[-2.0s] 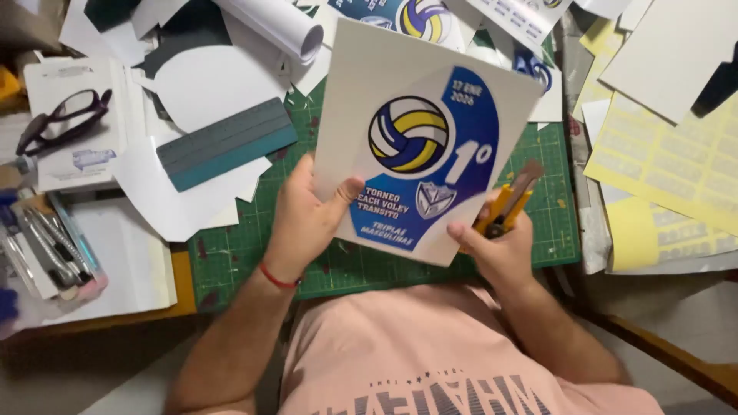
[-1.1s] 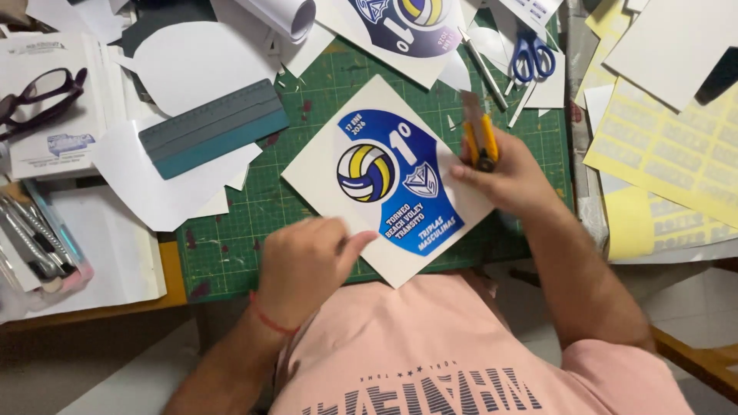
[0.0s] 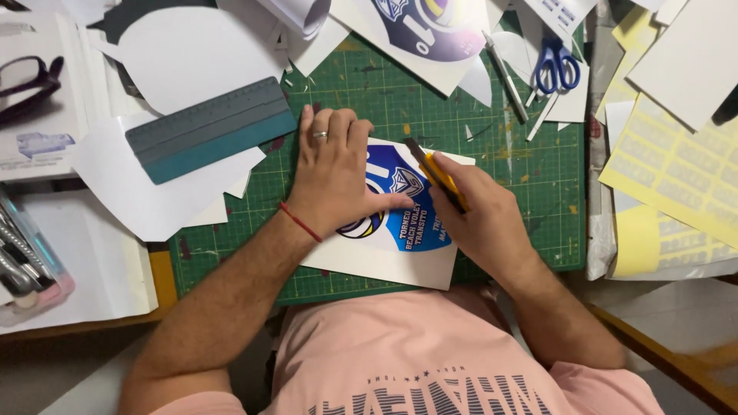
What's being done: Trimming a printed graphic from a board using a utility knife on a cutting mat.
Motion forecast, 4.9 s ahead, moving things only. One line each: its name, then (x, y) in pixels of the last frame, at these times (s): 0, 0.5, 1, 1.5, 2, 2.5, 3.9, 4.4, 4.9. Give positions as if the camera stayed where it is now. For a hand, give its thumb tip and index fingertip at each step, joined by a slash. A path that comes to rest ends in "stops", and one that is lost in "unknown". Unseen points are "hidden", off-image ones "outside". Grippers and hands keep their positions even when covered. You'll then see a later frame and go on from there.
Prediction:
white board with blue volleyball graphic: (386, 210) (384, 210) (384, 210) (384, 209) (384, 210) (384, 210) (376, 206) (395, 159) (404, 155)
yellow utility knife: (439, 176) (420, 176) (417, 173) (417, 174) (418, 174) (417, 175) (444, 163) (597, 192) (541, 149)
left hand: (415, 204)/(367, 134) (398, 217)/(366, 138) (400, 219)/(366, 138) (400, 219)/(365, 140) (400, 218)/(366, 141) (401, 218)/(363, 133) (402, 217)/(369, 137) (369, 147)/(315, 137) (395, 225)/(381, 177)
right hand: (434, 193)/(435, 152) (423, 193)/(418, 159) (424, 190)/(415, 157) (425, 192)/(415, 158) (427, 192)/(416, 158) (426, 191)/(417, 160) (446, 179)/(440, 145) (550, 178)/(562, 190) (497, 156)/(521, 165)

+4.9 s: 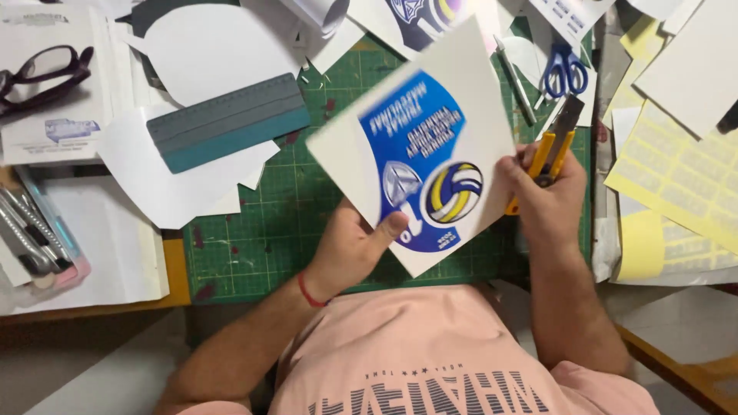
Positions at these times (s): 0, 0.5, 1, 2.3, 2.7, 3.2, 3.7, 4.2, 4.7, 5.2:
white board with blue volleyball graphic: (417, 152) (439, 182) (444, 179) (436, 175) stops
yellow utility knife: (551, 152) (559, 149) (533, 122) (394, 198) (394, 199) (397, 201) (402, 203) (405, 208) (409, 211) (414, 216)
left hand: (408, 218)/(395, 172) (381, 208)/(391, 198) (378, 220)/(347, 180) (372, 225)/(366, 209) (364, 206)/(362, 157) (362, 211)/(398, 133) stops
right hand: (508, 158)/(530, 167) (515, 164)/(536, 163) (509, 153)/(517, 149) (408, 208)/(376, 180) (409, 207)/(379, 179) (410, 216)/(386, 179) (413, 218)/(392, 181) (416, 224)/(399, 186) (420, 229)/(404, 191) (427, 235)/(409, 195)

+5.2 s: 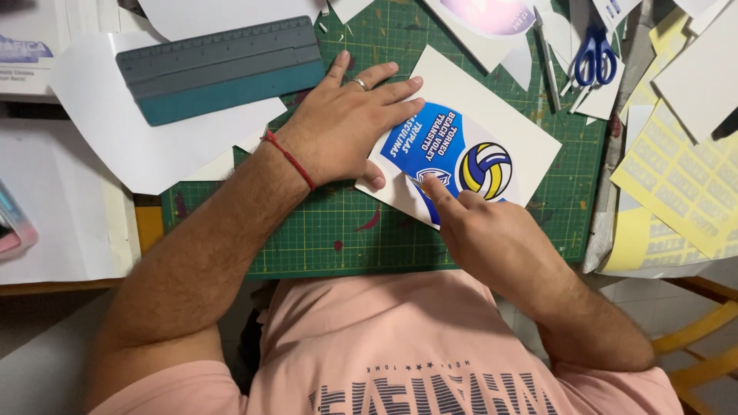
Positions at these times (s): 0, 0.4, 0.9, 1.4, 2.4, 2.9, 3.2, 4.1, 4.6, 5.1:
yellow utility knife: (432, 198) (435, 202) (438, 206) (439, 210) (442, 219) (444, 224) (446, 229) (447, 240) (449, 250) (508, 239)
left hand: (377, 191)/(422, 99) (379, 190)/(422, 99) (381, 189)/(422, 99) (383, 187)/(422, 98) (384, 187)/(423, 98) (384, 187)/(423, 98) (383, 188)/(423, 97) (385, 189)/(424, 98) (386, 188)/(424, 97) (387, 191)/(416, 81)
right hand: (444, 220)/(429, 176) (446, 224)/(432, 180) (449, 229)/(436, 187) (452, 232)/(439, 192) (454, 249)/(447, 203) (455, 260)/(450, 211) (455, 264)/(452, 216) (451, 277)/(453, 229) (451, 291)/(455, 238) (488, 264)/(510, 252)

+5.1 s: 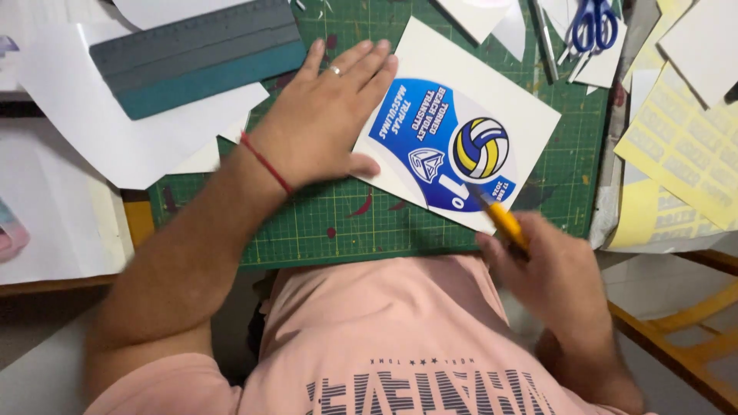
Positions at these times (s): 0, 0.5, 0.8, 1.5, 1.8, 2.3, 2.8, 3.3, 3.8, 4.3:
white board with blue volleyball graphic: (452, 127) (461, 129) (463, 130) (470, 131) (469, 134) (460, 172) (428, 169) (436, 151) (435, 116) (419, 143)
yellow utility knife: (503, 219) (481, 201) (484, 204) (480, 203) (482, 210) (515, 223) (497, 220) (494, 211) (550, 193) (557, 159)
curved white board offcut: hidden (378, 169) (368, 163) (312, 114) (305, 88) (309, 127) (278, 18) outside outside hidden
left hand: (375, 176)/(397, 59) (379, 190)/(359, 95) (367, 182)/(348, 109) (302, 125)/(289, 78) (322, 117)/(315, 62) (303, 81)/(281, 75) outside (433, 139)/(411, 91) (388, 82)/(378, 80) (367, 145)/(364, 105)
right hand: (482, 246)/(506, 233) (462, 224)/(490, 156) (464, 224)/(492, 155) (466, 225)/(496, 205) (470, 230)/(500, 208) (500, 245)/(506, 206) (502, 228)/(462, 191) (506, 214)/(477, 183) (513, 187)/(548, 136) (513, 156)/(528, 121)

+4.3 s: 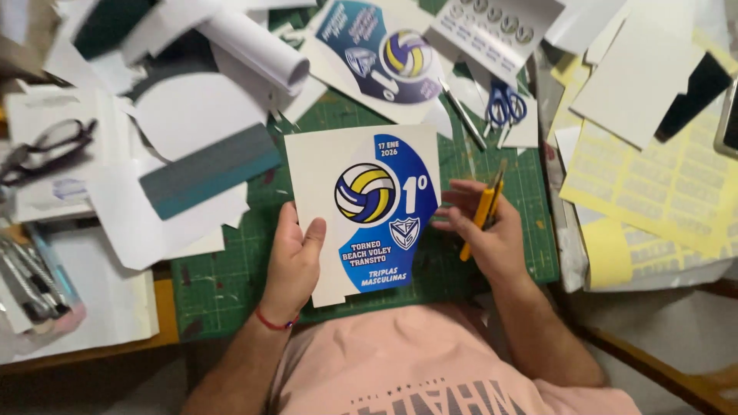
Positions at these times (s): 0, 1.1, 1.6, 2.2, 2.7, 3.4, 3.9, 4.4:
white board with blue volleyball graphic: (364, 212) (360, 187) (346, 177) (363, 190) (367, 232) (388, 203) (385, 216) (383, 208)
yellow utility knife: (483, 211) (452, 249) (463, 255) (488, 217) (503, 211) (481, 198) (468, 201) (457, 183)
left hand: (322, 218)/(319, 190) (312, 208)/(313, 190) (304, 209)/(302, 190) (344, 244)/(332, 250) (395, 207)/(416, 184) (361, 215)/(353, 203) (395, 265)/(360, 200) (391, 265)/(372, 184)
right hand: (446, 213)/(455, 184) (424, 259)/(427, 250) (433, 265)/(432, 241) (448, 231)/(455, 208) (461, 227)/(467, 223) (451, 210)/(460, 185) (456, 210)/(459, 197) (437, 204)/(450, 165)

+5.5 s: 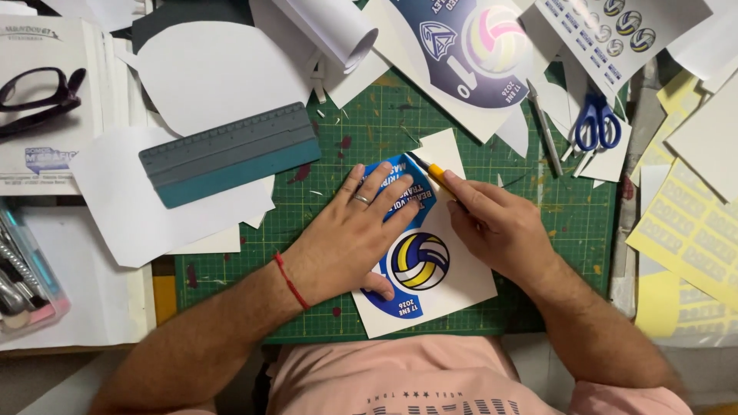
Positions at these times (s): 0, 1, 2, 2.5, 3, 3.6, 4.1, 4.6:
right hand: (452, 202)/(444, 177) (453, 204)/(445, 176) (454, 209)/(436, 178) (456, 213)/(436, 176) (458, 214)/(436, 178) (459, 213)/(438, 180) (461, 219)/(441, 182) (461, 222)/(443, 185)

